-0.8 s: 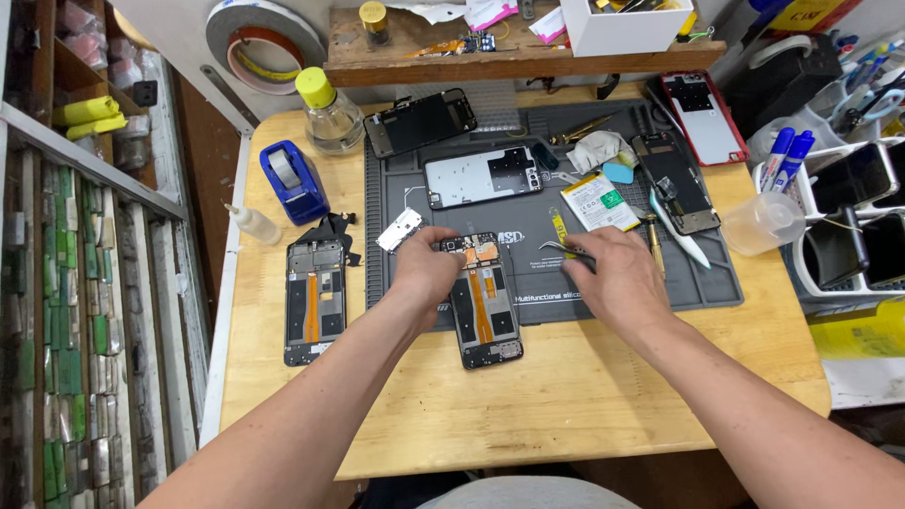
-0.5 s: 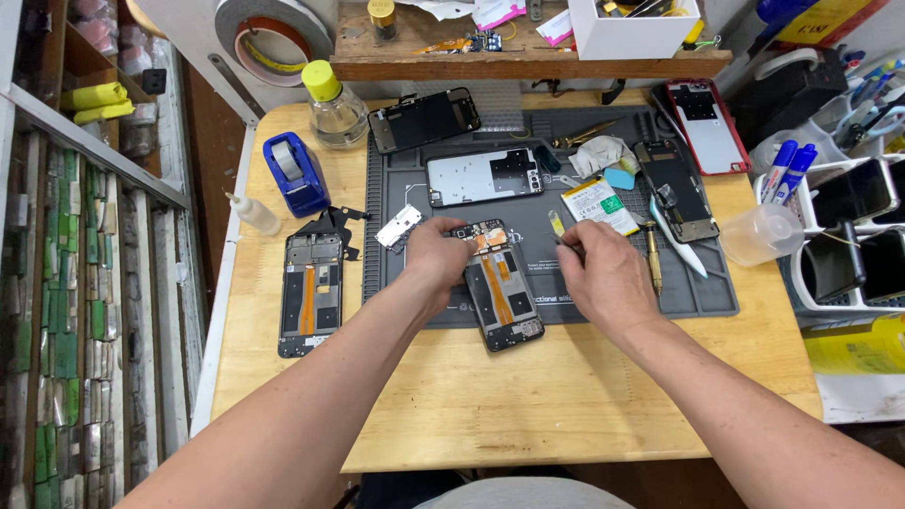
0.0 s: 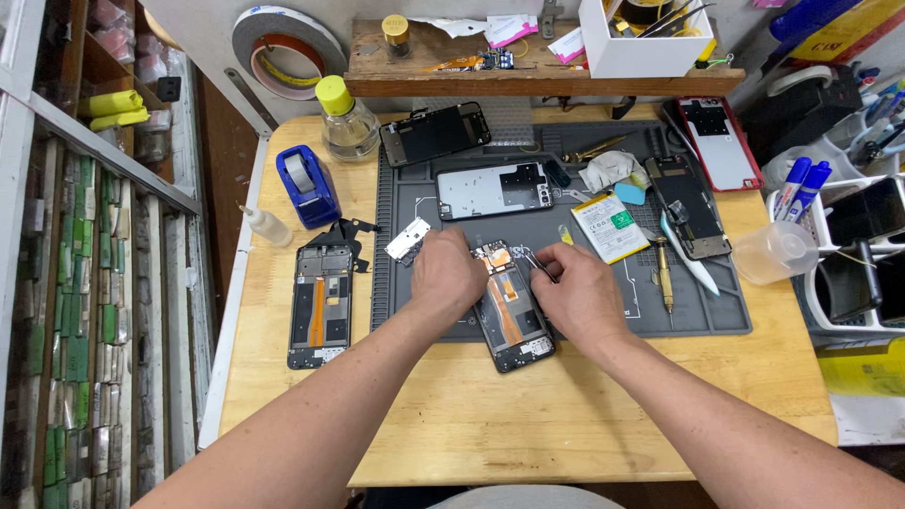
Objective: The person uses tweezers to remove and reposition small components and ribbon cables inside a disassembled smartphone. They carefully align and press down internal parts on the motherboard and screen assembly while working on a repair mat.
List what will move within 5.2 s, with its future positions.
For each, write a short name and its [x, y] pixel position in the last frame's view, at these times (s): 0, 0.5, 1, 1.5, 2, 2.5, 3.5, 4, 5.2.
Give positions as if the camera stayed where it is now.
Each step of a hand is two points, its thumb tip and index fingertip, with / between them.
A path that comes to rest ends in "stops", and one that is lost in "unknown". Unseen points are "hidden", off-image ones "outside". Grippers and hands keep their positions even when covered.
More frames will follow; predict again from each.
left hand: [478, 262]/[464, 249] [486, 248]/[487, 242] [489, 251]/[486, 245] [489, 246]/[485, 246] [501, 247]/[485, 247] stops

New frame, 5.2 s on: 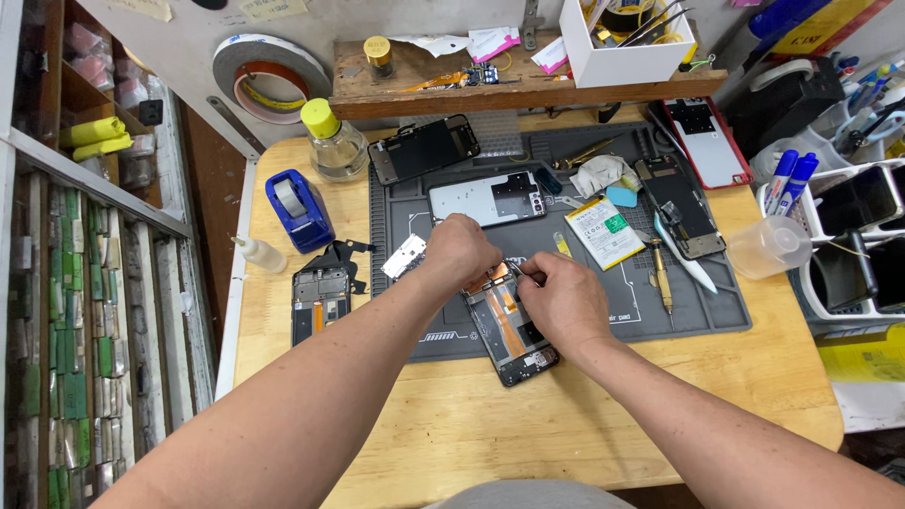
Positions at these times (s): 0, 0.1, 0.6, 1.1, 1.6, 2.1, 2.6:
curved metal tweezers: [522, 271] [520, 271] [528, 281] [526, 282] [524, 282] [524, 282] [539, 250]

